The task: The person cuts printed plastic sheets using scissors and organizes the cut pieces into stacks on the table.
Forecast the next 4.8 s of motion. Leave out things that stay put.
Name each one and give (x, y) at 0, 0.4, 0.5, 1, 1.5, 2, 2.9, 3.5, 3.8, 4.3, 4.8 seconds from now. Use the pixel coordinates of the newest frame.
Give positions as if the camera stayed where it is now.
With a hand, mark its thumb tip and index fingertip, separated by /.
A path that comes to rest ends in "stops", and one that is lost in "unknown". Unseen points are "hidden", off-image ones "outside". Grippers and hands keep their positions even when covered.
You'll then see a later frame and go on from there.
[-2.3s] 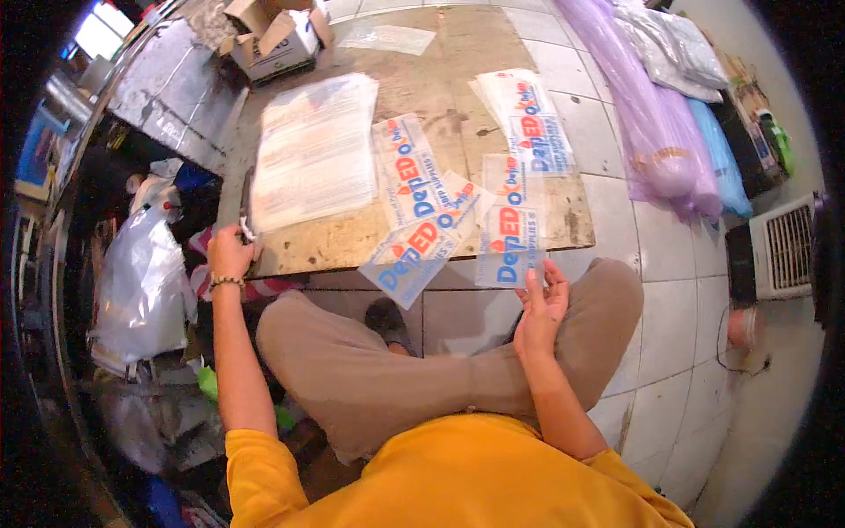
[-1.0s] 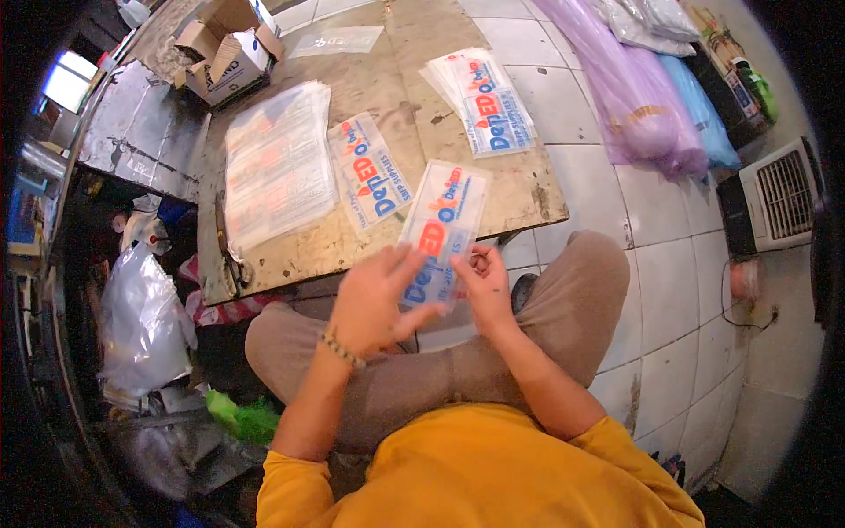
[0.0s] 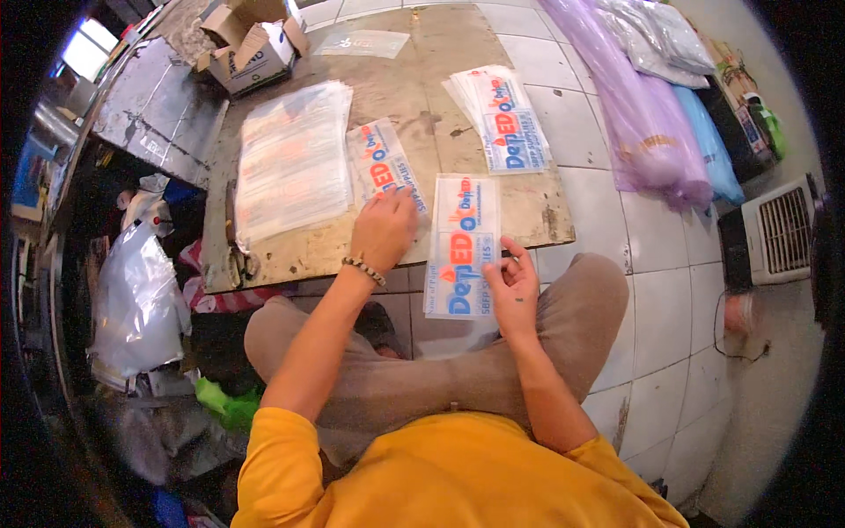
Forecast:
cut DepED plastic label: (463, 247) (490, 247) (489, 245) (483, 240) (470, 239) (472, 239) (508, 123) hidden hidden hidden hidden
cut DepED plastic label: (461, 247) (487, 247) (485, 245) (479, 240) hidden hidden hidden hidden hidden hidden hidden
cut DepED plastic label: (384, 172) (390, 176) (390, 178) (385, 172) (470, 239) (470, 239) (507, 123) hidden hidden hidden hidden
left hand: (421, 214)/(411, 199) (422, 249)/(410, 211) (420, 236)/(404, 200) (407, 202)/(396, 182) (487, 282)/(490, 255) (475, 306)/(472, 261) (368, 221)/(361, 210) (335, 216)/(327, 202) (309, 218)/(305, 206) (289, 199)/(287, 198) (263, 192)/(243, 183)
right hand: (489, 267)/(504, 241) (514, 262)/(525, 237) (514, 259)/(525, 234) (508, 257)/(521, 228) (501, 257)/(506, 233) (499, 255)/(504, 231) (531, 132)/(536, 116) (419, 193)/(416, 187) (404, 213)/(401, 207) (348, 207)/(332, 178) (317, 141)/(312, 136)

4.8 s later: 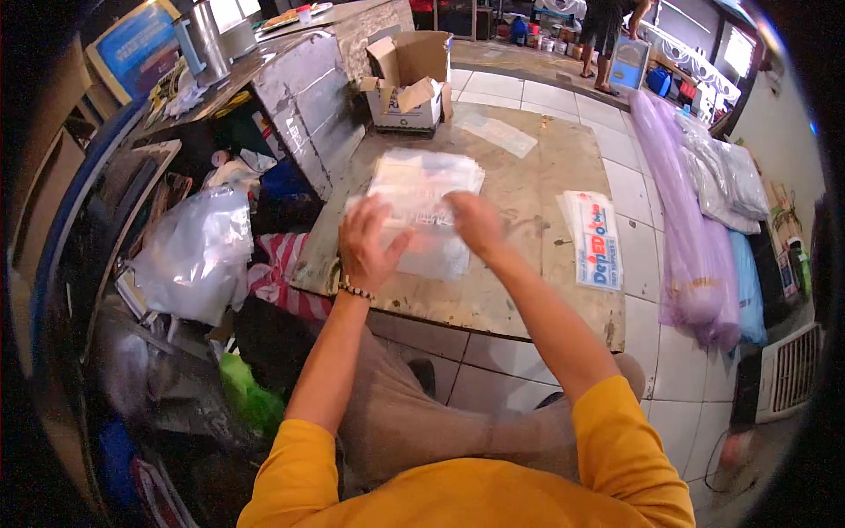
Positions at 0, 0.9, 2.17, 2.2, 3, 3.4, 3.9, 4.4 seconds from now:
scissors with white-wrapped handle: (343, 253) (342, 246) (452, 418) (452, 418) (492, 383) (490, 383) (491, 387) (493, 377)
printed DepED plastic sheet: (415, 215) (542, 309) (546, 305) (546, 305) (541, 305) stops
left hand: (405, 229)/(389, 213) (347, 279)/(334, 259) (450, 461)/(448, 421) (451, 461)/(447, 420) (500, 426)/(487, 386) (497, 424)/(485, 387) (496, 425)/(490, 394) (502, 419)/(486, 381)
right hand: (456, 207)/(452, 201) (594, 361)/(626, 347) (524, 353)/(534, 339) (523, 349)/(532, 337) (517, 343)/(526, 332) (515, 344)/(524, 333) (519, 343)/(529, 332) (518, 344)/(535, 327)

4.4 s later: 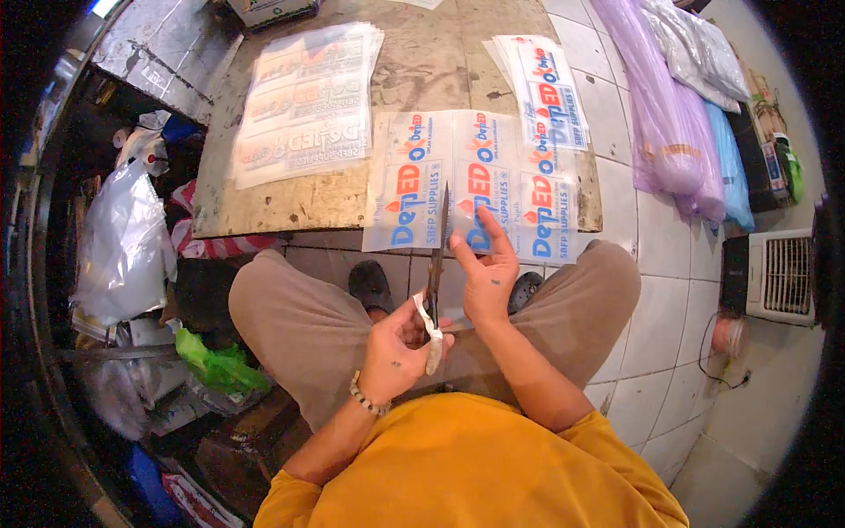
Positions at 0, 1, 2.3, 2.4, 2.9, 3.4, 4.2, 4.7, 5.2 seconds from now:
scissors with white-wrapped handle: (434, 281) (455, 137) (402, 331) (416, 317) (436, 305) (433, 304) (431, 293) (452, 221) (465, 166)
printed DepED plastic sheet: (475, 183) (513, 193) (464, 178) (461, 181) (452, 185) (451, 184) (445, 187) (462, 180) (501, 185)
left hand: (451, 341)/(426, 289) (469, 175)/(461, 160) (412, 396)/(400, 338) (427, 385)/(409, 326) (446, 368)/(433, 313) (444, 366)/(428, 314) (444, 349)/(422, 297) (465, 265)/(453, 237) (482, 186)/(475, 183)
right hand: (456, 236)/(477, 209) (458, 248)/(485, 214) (470, 237)/(484, 207) (462, 240)/(477, 209) (452, 247)/(467, 218) (451, 247)/(465, 218) (452, 250)/(464, 223) (459, 249)/(471, 219) (463, 250)/(478, 223)

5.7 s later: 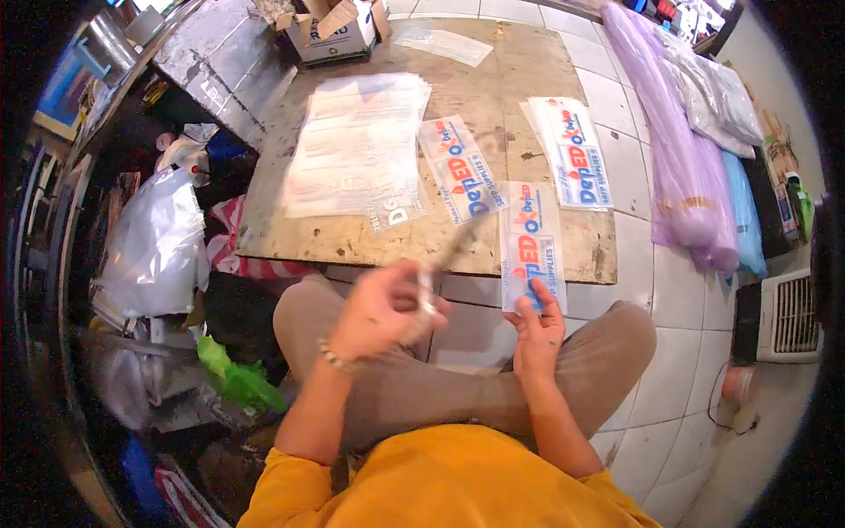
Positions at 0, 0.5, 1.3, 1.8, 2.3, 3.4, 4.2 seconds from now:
scissors with white-wrapped handle: (441, 264) (273, 212) (274, 222) stops
printed DepED plastic sheet: (532, 247) (541, 243) (460, 174) (458, 173) (453, 175) (450, 175) (472, 161)
cut DepED plastic label: (385, 182) (385, 182) (385, 182) (381, 176) (377, 182) (440, 166) (469, 160)
cut DepED plastic label: (459, 168) (459, 168) (459, 168) (459, 168) (435, 154) (489, 159) (479, 142)
left hand: (440, 312)/(430, 273) (278, 239)/(270, 227) (363, 195)/(336, 182) (395, 197)/(347, 169) (394, 199)/(352, 177) (440, 174)/(432, 151) (447, 200)/(440, 173)
right hand: (522, 300)/(536, 280) (533, 292)/(542, 277) (464, 207)/(472, 190) (467, 191)/(502, 164) (452, 202)/(487, 173) (460, 175)/(475, 160) (479, 161)/(494, 137)

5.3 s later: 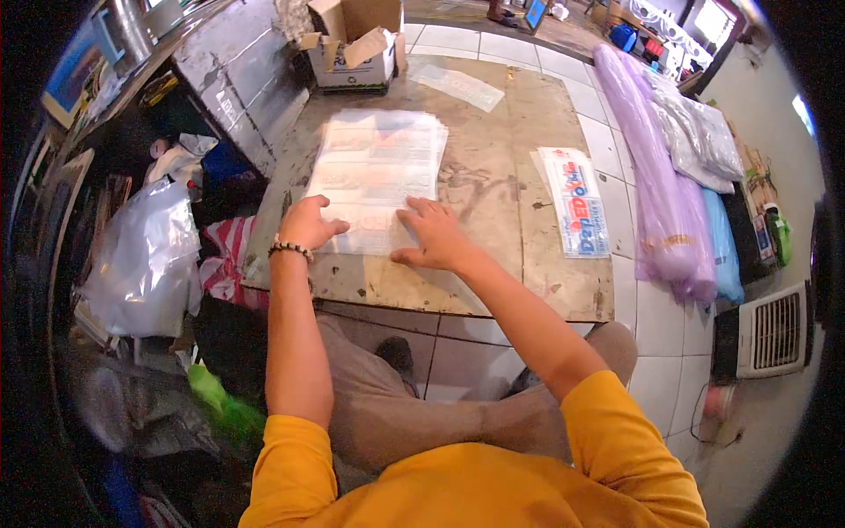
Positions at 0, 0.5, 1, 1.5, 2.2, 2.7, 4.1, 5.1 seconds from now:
scissors with white-wrapped handle: (290, 255) (290, 255) (290, 255) (290, 255) (290, 255) (287, 254) (472, 379) (476, 371)
printed DepED plastic sheet: (378, 180) (372, 183) (374, 187) (484, 213) (507, 284) (508, 279) (512, 284) (509, 290)
left hand: (349, 231)/(328, 204) (350, 246)/(333, 210) (337, 176)/(295, 156) (422, 192)/(398, 178) (320, 244)/(301, 234) (292, 286)/(276, 260) (476, 434)/(459, 392) (480, 423)/(463, 382)
right hand: (397, 257)/(403, 211) (395, 249)/(398, 216) (403, 196)/(406, 192) (584, 223)/(562, 211) (558, 354)/(541, 347) (484, 329)/(489, 316) (488, 331)/(495, 316) (491, 336)/(501, 317)

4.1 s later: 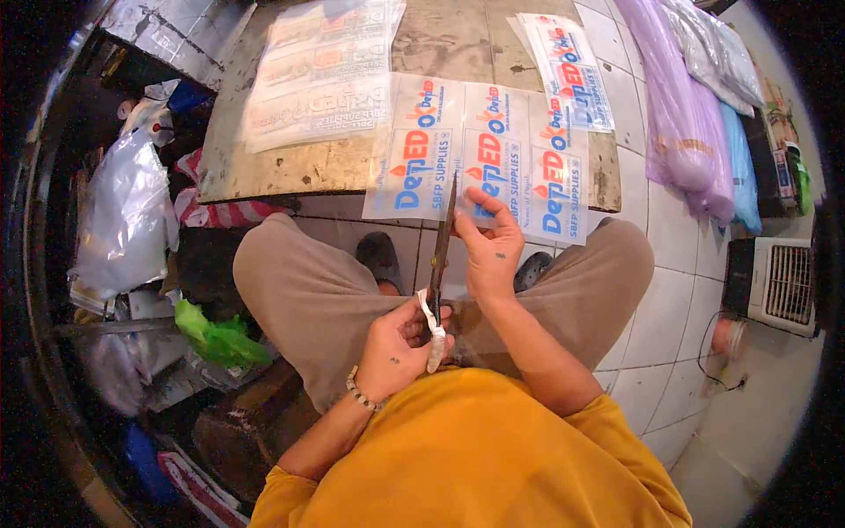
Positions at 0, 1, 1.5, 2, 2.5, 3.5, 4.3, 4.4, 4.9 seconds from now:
scissors with white-wrapped handle: (438, 273) (442, 262) (441, 242) (445, 225) (448, 190) (459, 194) (474, 178) (475, 174) (497, 187)
printed DepED plastic sheet: (483, 153) (480, 161) (478, 162) (473, 164) (480, 154) (487, 169) (495, 164) (498, 167) (541, 172)
left hand: (448, 344)/(430, 291) (453, 329)/(432, 277) (453, 309)/(434, 261) (454, 283)/(439, 249) (459, 248)/(446, 216) (470, 256)/(452, 216) (475, 211)/(463, 205) (477, 203)/(464, 195) (478, 229)/(471, 202)
right hand: (457, 213)/(467, 194) (462, 219)/(475, 197) (458, 226)/(473, 201) (456, 235)/(470, 202) (463, 233)/(486, 192) (471, 239)/(490, 202) (473, 247)/(499, 201) (475, 247)/(501, 202) (492, 235)/(521, 201)

